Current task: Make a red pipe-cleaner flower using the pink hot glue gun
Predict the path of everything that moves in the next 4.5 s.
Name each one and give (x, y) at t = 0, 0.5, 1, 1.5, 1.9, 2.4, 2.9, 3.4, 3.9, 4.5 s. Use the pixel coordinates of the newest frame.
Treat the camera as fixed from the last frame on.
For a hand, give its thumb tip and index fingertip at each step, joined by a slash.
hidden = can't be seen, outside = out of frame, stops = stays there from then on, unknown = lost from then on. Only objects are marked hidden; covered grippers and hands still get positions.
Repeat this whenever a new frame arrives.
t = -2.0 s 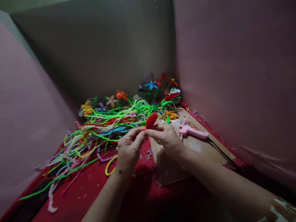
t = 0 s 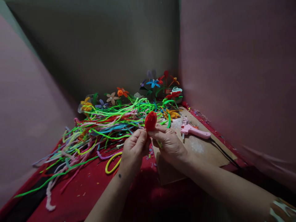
red pipe-cleaner flower bud on a stem: (151, 121) (153, 120) (154, 122) (155, 123) (157, 127) (154, 126) (153, 126) (155, 127) (153, 125) (150, 124)
left hand: (148, 132)/(149, 140) (152, 140)/(150, 130) (149, 136)/(149, 132) (148, 136)/(148, 137) (150, 138)/(150, 142) (146, 144)/(149, 135) (147, 139)/(147, 137) (151, 139)/(152, 145) (147, 142)/(149, 135) (141, 137)/(143, 137)
right hand: (149, 132)/(149, 132) (152, 132)/(153, 128) (151, 132)/(150, 130) (151, 137)/(150, 132) (150, 139)/(151, 135) (149, 139)/(149, 134) (149, 140)/(148, 135) (151, 140)/(152, 139) (147, 136)/(147, 134) (146, 136)/(145, 133)

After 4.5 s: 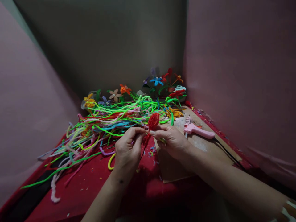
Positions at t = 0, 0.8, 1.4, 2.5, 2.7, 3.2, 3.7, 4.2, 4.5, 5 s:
red pipe-cleaner flower bud on a stem: (154, 122) (151, 127) (154, 125) (148, 128) (148, 128) (152, 132) (151, 128) (149, 128) (149, 128) (147, 119)
left hand: (144, 134)/(147, 134) (145, 134)/(143, 133) (148, 142)/(152, 134) (146, 141)/(145, 138) (145, 142)/(145, 139) (146, 144)/(144, 148) (147, 144)/(144, 137) (144, 143)/(146, 139) (145, 141)/(145, 140) (146, 133)/(146, 133)
right hand: (150, 134)/(148, 131) (151, 140)/(150, 138) (150, 136)/(149, 132) (145, 141)/(143, 135) (146, 141)/(144, 134) (147, 145)/(149, 144) (147, 141)/(145, 136) (146, 136)/(143, 135) (145, 137)/(143, 133) (144, 131)/(143, 128)

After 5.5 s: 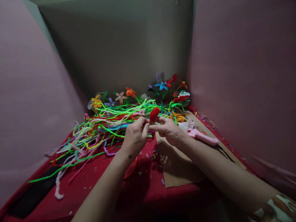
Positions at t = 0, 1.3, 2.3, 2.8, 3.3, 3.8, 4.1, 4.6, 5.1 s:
red pipe-cleaner flower bud on a stem: (154, 115) (157, 116) (149, 124) (151, 126) (157, 117) stops
scissors with yellow and red handles: (131, 168) (131, 168) (131, 168) (131, 168) (132, 154) (135, 141) (138, 132) (150, 130) (150, 130)
left hand: (148, 124)/(149, 126) (156, 127)/(156, 133) (153, 127)/(152, 128) (140, 122)/(140, 127) (129, 156)/(133, 153) unknown
right hand: (150, 127)/(149, 122) (155, 124)/(154, 124) (152, 135)/(150, 135) (153, 134)/(151, 133) (157, 125)/(155, 125) (155, 126)/(153, 125) (155, 125)/(152, 125) stops

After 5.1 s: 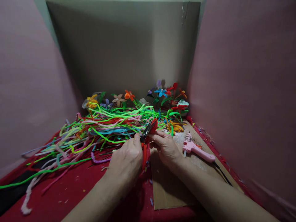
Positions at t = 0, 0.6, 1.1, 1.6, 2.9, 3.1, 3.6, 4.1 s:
left hand: (133, 148)/(138, 135) (133, 147)/(137, 135) (133, 147)/(137, 134) (133, 146)/(136, 134) (133, 150)/(138, 141) (135, 150)/(139, 141) (137, 152)/(141, 143) (137, 152)/(141, 144)

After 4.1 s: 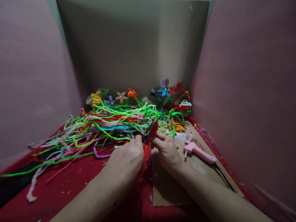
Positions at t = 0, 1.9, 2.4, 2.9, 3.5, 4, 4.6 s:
red pipe-cleaner flower bud on a stem: (154, 129) (153, 138) (155, 126) (157, 126) (155, 125) stops
scissors with yellow and red handles: (145, 142) hidden (121, 146) stops
right hand: (150, 138)/(145, 134) (153, 152)/(147, 153) (151, 136)/(149, 134) (152, 133)/(151, 135) (151, 133)/(149, 132) (152, 134)/(151, 132) (150, 135)/(147, 134)

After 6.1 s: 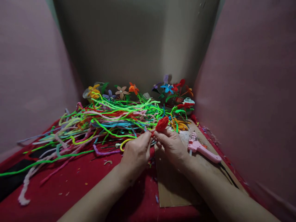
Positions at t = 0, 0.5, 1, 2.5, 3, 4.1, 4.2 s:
red pipe-cleaner flower bud on a stem: (162, 125) (162, 124) (163, 122) (152, 130) (153, 129) (170, 119) (173, 117)
scissors with yellow and red handles: (126, 146) (126, 146) (126, 146) (126, 146) (126, 146) (142, 148) (140, 146)
left hand: (153, 140)/(154, 143) (155, 138)/(158, 145) (156, 135)/(157, 145) (150, 130)/(146, 135) (150, 131)/(147, 132) (140, 149)/(141, 146) (139, 147)/(141, 141)
right hand: (155, 133)/(152, 131) (157, 135)/(151, 133) (158, 132)/(154, 132) (153, 141)/(150, 145) (154, 141)/(152, 145) (173, 130)/(168, 134) (176, 129)/(171, 132)

